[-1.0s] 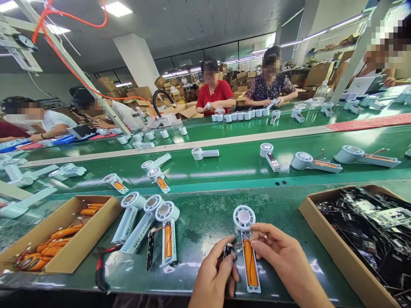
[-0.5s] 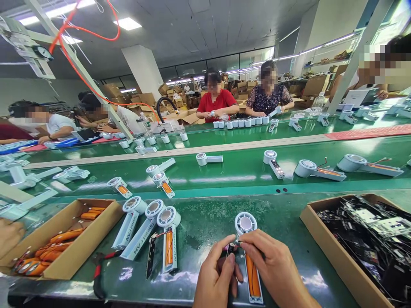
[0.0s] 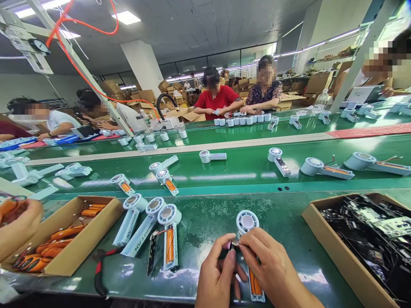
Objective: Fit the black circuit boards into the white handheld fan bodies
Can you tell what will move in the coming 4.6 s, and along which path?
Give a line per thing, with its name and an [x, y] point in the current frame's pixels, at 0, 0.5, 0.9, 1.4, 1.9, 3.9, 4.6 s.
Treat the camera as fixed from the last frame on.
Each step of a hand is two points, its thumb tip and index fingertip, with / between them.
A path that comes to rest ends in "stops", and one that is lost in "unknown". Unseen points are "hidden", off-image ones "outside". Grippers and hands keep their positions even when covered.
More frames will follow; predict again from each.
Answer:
black circuit board: [229, 248] [228, 254] [232, 251] [235, 255] [232, 249] hidden [266, 249]
left hand: [236, 248]/[235, 239] [240, 247]/[242, 254] [188, 232]/[205, 224] [168, 236]/[183, 232] [186, 240]/[196, 234] unknown
right hand: [244, 245]/[240, 253] [245, 249]/[239, 255] [245, 244]/[243, 255] [244, 244]/[243, 258] [251, 256]/[240, 258] [254, 245]/[241, 223] [279, 249]/[274, 251]

